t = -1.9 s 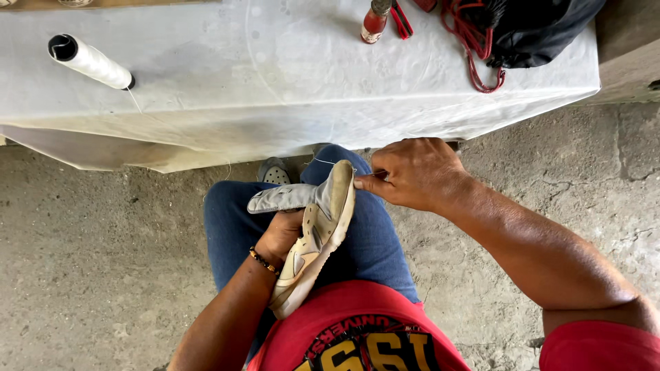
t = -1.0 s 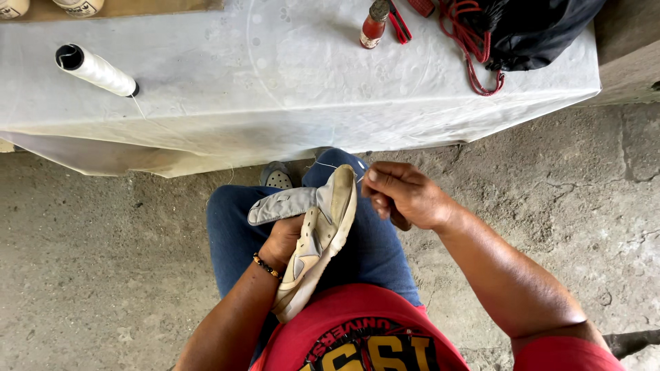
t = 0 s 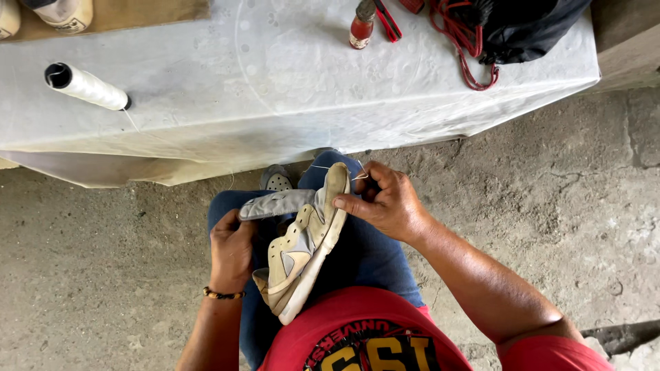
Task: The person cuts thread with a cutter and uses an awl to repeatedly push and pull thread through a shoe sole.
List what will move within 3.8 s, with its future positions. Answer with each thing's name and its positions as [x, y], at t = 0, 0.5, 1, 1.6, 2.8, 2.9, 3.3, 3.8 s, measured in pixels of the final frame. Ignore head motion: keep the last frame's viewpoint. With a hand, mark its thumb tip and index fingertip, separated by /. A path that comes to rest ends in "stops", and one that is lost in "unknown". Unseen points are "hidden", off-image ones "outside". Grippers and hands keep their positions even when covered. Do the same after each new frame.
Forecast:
dark-handled stitching awl: [371, 183] [380, 186] [388, 184] [388, 189] [439, 169] [388, 186] [391, 209] [396, 183]
left hand: [251, 211]/[257, 227] [297, 218]/[296, 221] [298, 223]/[301, 226] [300, 223]/[304, 228] [304, 221]/[308, 227] [304, 221]/[307, 226] [304, 220]/[309, 226] [302, 222]/[306, 230]
right hand: [336, 202]/[358, 192] [374, 183]/[364, 178] [374, 178]/[363, 172] [374, 184]/[366, 179] [417, 162]/[403, 139] [370, 179]/[355, 155] [382, 184]/[356, 180] [372, 182]/[363, 168]

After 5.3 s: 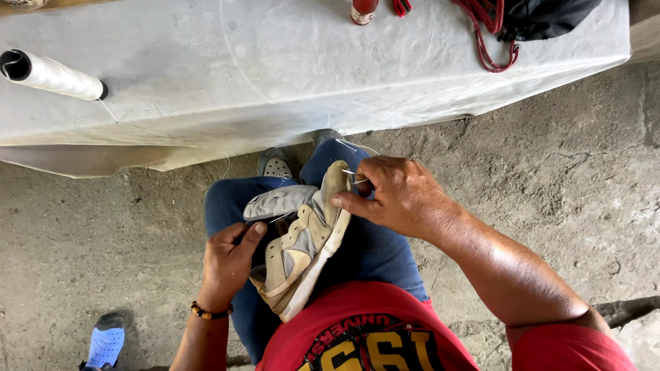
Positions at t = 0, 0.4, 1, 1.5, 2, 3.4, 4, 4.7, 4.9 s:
dark-handled stitching awl: [365, 185] [365, 173] [378, 175] [383, 199] [385, 198] [391, 192] [392, 201] [386, 203] [383, 202]
white thread strand: [353, 175] [354, 167] [350, 161] [349, 155] stops
left hand: [254, 221]/[254, 249] [254, 219]/[259, 234] [338, 205]/[315, 170] [323, 198]/[307, 177] [325, 198]/[314, 179] [337, 196]/[331, 186] [333, 198]/[340, 195] [343, 200]/[343, 197] [341, 198]/[344, 192]
right hand: [336, 195]/[364, 190] [338, 191]/[361, 178] [364, 170]/[354, 158] [378, 200]/[356, 181] [380, 199]/[356, 184] [399, 193]/[365, 181] [398, 203]/[364, 188] [397, 207]/[356, 197] [390, 206]/[352, 197]

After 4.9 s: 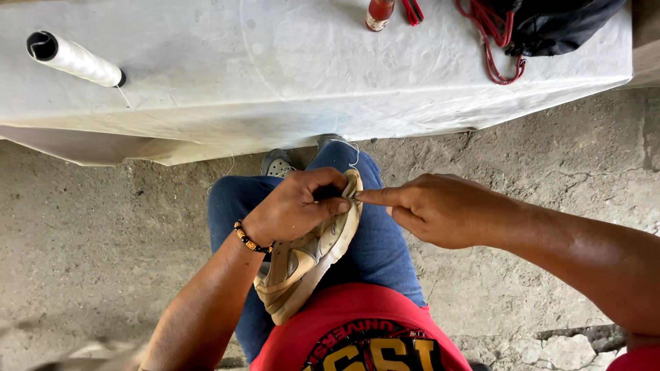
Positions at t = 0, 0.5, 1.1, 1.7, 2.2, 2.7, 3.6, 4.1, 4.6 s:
beige and gray sneaker: [312, 247] [311, 248] [316, 250] [317, 250] [325, 254] [334, 255] [318, 246] [321, 241] [312, 239]
dark-handled stitching awl: [390, 203] [386, 203] [408, 204] [407, 203] [415, 208] [413, 212] [407, 196] [405, 192] [392, 183]
left hand: [348, 196]/[351, 191] [345, 195]/[354, 185] [263, 224]/[277, 221] [304, 233]/[319, 233] [348, 230]/[370, 224] [363, 224]/[373, 214] [307, 210]/[313, 215] [312, 223]/[315, 204] [330, 202]/[331, 171]
right hand: [396, 206]/[359, 196] [387, 207]/[358, 197] [412, 206]/[376, 191] [409, 206]/[375, 192] [417, 212]/[385, 198] [421, 215]/[388, 207] [411, 199]/[385, 190] [410, 200]/[381, 186] [388, 185]/[365, 177]

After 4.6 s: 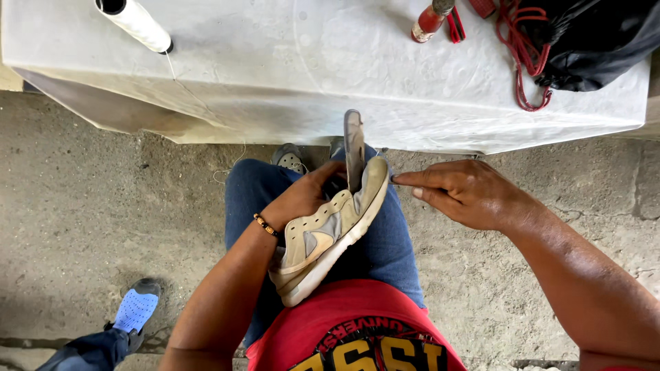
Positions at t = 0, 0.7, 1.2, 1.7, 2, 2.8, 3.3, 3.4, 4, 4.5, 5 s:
beige and gray sneaker: [330, 231] [328, 228] [329, 228] [335, 231] [332, 230] [323, 227] [322, 225] stops
dark-handled stitching awl: [421, 185] [426, 185] [424, 184] [423, 184] [422, 182] [394, 180] [392, 176] [391, 173] [404, 173] [415, 174] [419, 184]
white thread strand: [378, 151] [313, 195] [387, 158] [383, 154] [386, 183] [376, 162] [380, 160] [377, 160] [378, 162] [376, 164] [377, 168]
left hand: [354, 197]/[356, 168] [286, 202]/[291, 200] [337, 210]/[349, 206] [332, 192]/[346, 195] [330, 195]/[347, 196] [320, 203]/[334, 187] [323, 202]/[336, 201] [309, 202]/[318, 192] [271, 198]/[275, 216] [253, 205]/[245, 221] [277, 200]/[288, 198]
right hand: [416, 186]/[394, 177] [421, 185]/[398, 175] [417, 184]/[394, 172] [420, 184]/[401, 183] [417, 182]/[400, 183] [369, 180]/[378, 184] [359, 184]/[381, 177] [355, 177]/[377, 172] [398, 174]/[388, 164] [401, 171]/[390, 162] [404, 178]/[396, 172]

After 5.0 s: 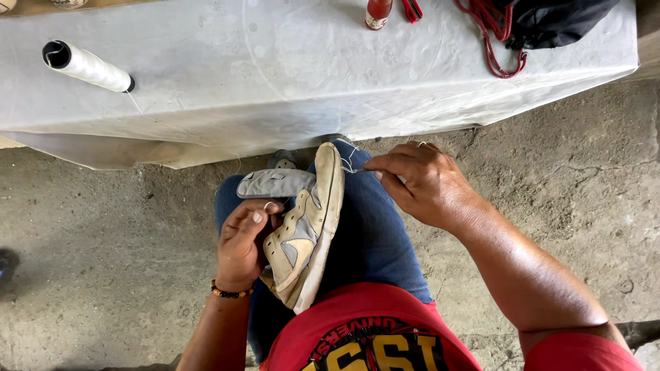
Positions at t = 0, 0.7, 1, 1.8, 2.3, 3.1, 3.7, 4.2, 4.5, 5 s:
dark-handled stitching awl: [394, 175] [405, 166] [369, 163] [360, 164] [356, 170] [382, 181] [377, 167] [390, 199] [393, 205] [390, 200]
left hand: [258, 214]/[271, 209] [287, 213]/[302, 202] [295, 216]/[308, 205] [285, 204]/[290, 208] [251, 207]/[245, 238] [292, 209]/[321, 209] [302, 200]/[325, 205] [310, 207]/[328, 204] [305, 205]/[323, 198] [304, 206]/[322, 200]
right hand: [377, 171]/[369, 166] [380, 155]/[366, 149] [349, 163]/[349, 153] [323, 183]/[356, 166] [329, 181]/[357, 178] [385, 138]/[371, 135] [357, 171]/[359, 138] [380, 202]/[361, 179] [388, 210]/[364, 189] [380, 199]/[359, 183]

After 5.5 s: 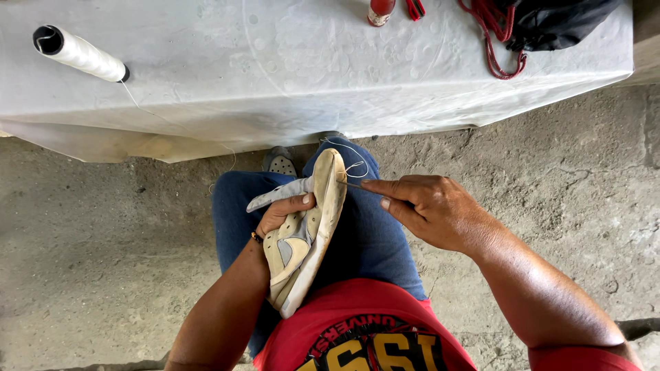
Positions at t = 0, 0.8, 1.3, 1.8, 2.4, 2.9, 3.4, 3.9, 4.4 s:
beige and gray sneaker: [306, 233] [319, 239] [322, 241] [326, 239] [319, 237] [318, 240] [305, 239] stops
dark-handled stitching awl: [392, 195] [400, 192] [392, 195] [398, 193] [384, 189] [386, 184] [387, 178] stops
white thread strand: [356, 168] [356, 168] [356, 168] [356, 168] [356, 168] [356, 168] [354, 161] [253, 220] [354, 163]
left hand: [306, 205]/[324, 201] [338, 208]/[346, 203] [347, 205]/[353, 196] [358, 201]/[365, 191] [354, 192]/[361, 184] [331, 204]/[346, 201] [259, 223]/[256, 229] [226, 234]/[227, 227] [300, 213]/[310, 209]
right hand: [383, 196]/[362, 182] [402, 195]/[371, 183] [395, 195]/[363, 189] [409, 196]/[374, 188] [383, 189]/[361, 185] [379, 180]/[363, 177] [382, 180]/[362, 172] [378, 178]/[359, 172] [374, 178]/[356, 176]

